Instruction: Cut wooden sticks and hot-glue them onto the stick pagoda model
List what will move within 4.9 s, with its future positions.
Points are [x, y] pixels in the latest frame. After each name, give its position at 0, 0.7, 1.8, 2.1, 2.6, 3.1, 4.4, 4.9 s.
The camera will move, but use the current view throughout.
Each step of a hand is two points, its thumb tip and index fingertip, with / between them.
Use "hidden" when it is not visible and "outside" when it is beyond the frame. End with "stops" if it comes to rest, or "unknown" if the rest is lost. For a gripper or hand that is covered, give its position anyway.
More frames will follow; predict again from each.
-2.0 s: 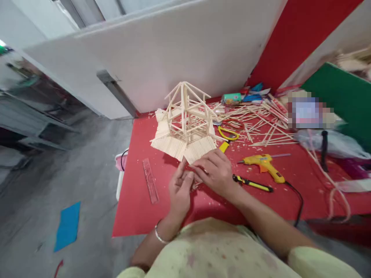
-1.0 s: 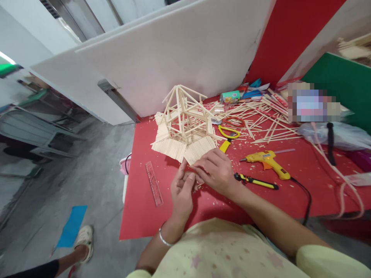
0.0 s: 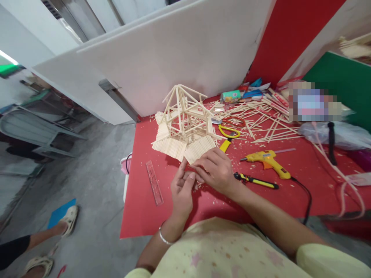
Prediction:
right hand: [195, 166]/[196, 167] [195, 167]/[195, 167] [197, 165]/[197, 166] [197, 165]/[197, 166] [195, 164]/[196, 165] [195, 165]/[197, 165] [192, 167]/[187, 160] [192, 167]/[187, 160]

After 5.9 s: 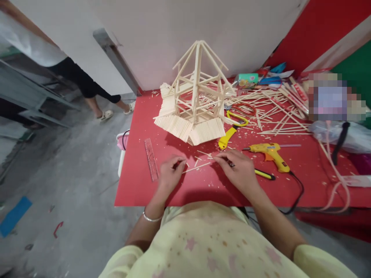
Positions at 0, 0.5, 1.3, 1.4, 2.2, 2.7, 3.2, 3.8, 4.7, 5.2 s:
short wooden stick: [187, 164] [191, 165] [198, 167] [198, 166] hidden hidden hidden hidden [198, 164] [193, 146]
left hand: [186, 161]/[187, 163] [196, 161]/[196, 162] [196, 165]/[197, 168] [195, 166]/[197, 168] [187, 164]/[190, 165] [188, 159]/[189, 163] [189, 159]/[191, 160] [189, 160]/[190, 159] [197, 160]/[197, 161] [189, 147]/[189, 149]
right hand: [217, 159]/[216, 159] [212, 164]/[210, 164] [204, 166]/[202, 164] [203, 167]/[201, 165] [211, 170]/[209, 172] [218, 166]/[215, 164] [232, 164]/[231, 164] [203, 169]/[202, 170] [201, 167]/[201, 166] [198, 154]/[197, 151]

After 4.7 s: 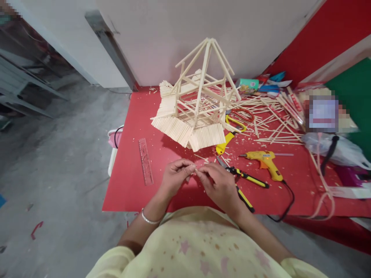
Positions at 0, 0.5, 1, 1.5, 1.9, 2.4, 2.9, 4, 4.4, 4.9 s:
short wooden stick: [196, 170] [193, 152] [191, 148] [191, 148] [191, 149] [190, 150] [190, 149] [204, 172] [199, 168] [195, 169]
black and yellow snips: [237, 175] [237, 175] [237, 175] [237, 175] [237, 175] [237, 175] [237, 175] [231, 199] [217, 180] [214, 179]
left hand: [195, 166]/[194, 167] [188, 153]/[188, 154] [189, 150]/[186, 152] [189, 149]/[187, 153] [190, 152]/[190, 155] [191, 152]/[185, 154] [192, 155]/[187, 156] [204, 172]/[204, 179] [202, 170]/[202, 176] [201, 170]/[202, 176]
right hand: [199, 173]/[198, 172] [197, 161]/[197, 159] [197, 158]/[195, 154] [197, 158]/[195, 150] [196, 162]/[193, 154] [200, 166]/[198, 161] [209, 168]/[208, 165] [239, 217]/[222, 202] [225, 197]/[215, 175] [220, 193]/[215, 172]

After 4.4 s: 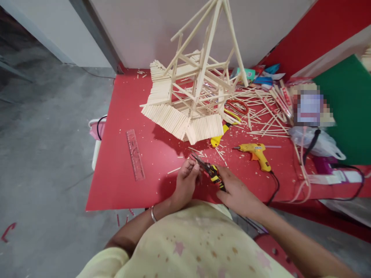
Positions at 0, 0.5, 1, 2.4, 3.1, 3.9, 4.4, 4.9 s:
short wooden stick: [194, 161] [191, 162] [191, 163] [194, 164] hidden hidden [196, 170] [191, 161]
black and yellow snips: [213, 173] [209, 172] [209, 172] [210, 171] [214, 181] [219, 181] [214, 174] [232, 174]
left hand: [198, 163]/[198, 169] [197, 164]/[197, 169] [197, 166]/[197, 171] [195, 164]/[196, 167] [202, 173]/[202, 177] [209, 178]/[208, 181] [198, 169]/[194, 177] [188, 156]/[190, 165]
right hand: [220, 189]/[210, 168] [215, 186]/[210, 165] [216, 185]/[211, 163] [215, 184]/[212, 161] [220, 195]/[213, 178] [225, 195]/[222, 180] [210, 179]/[213, 166] [197, 167]/[196, 164]

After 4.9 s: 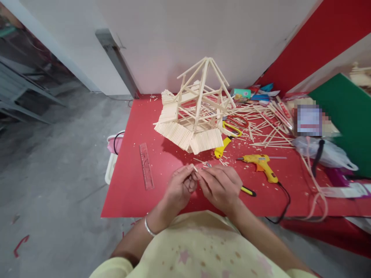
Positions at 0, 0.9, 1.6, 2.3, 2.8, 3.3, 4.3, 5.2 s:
short wooden stick: [195, 168] [191, 150] [190, 149] [190, 150] [192, 153] [193, 163] [187, 156] [190, 152]
yellow hot glue gun: [261, 163] [261, 163] [261, 163] [261, 163] [261, 163] [259, 154] [253, 130] [225, 128]
left hand: [192, 164]/[194, 173] [188, 150]/[188, 156] [190, 150]/[188, 158] [188, 151]/[188, 159] [190, 153]/[189, 162] [194, 166]/[192, 164] [188, 161]/[188, 164] [191, 156]/[191, 162]
right hand: [200, 175]/[199, 171] [194, 159]/[194, 154] [195, 158]/[194, 154] [194, 158]/[195, 154] [195, 161]/[195, 158] unknown

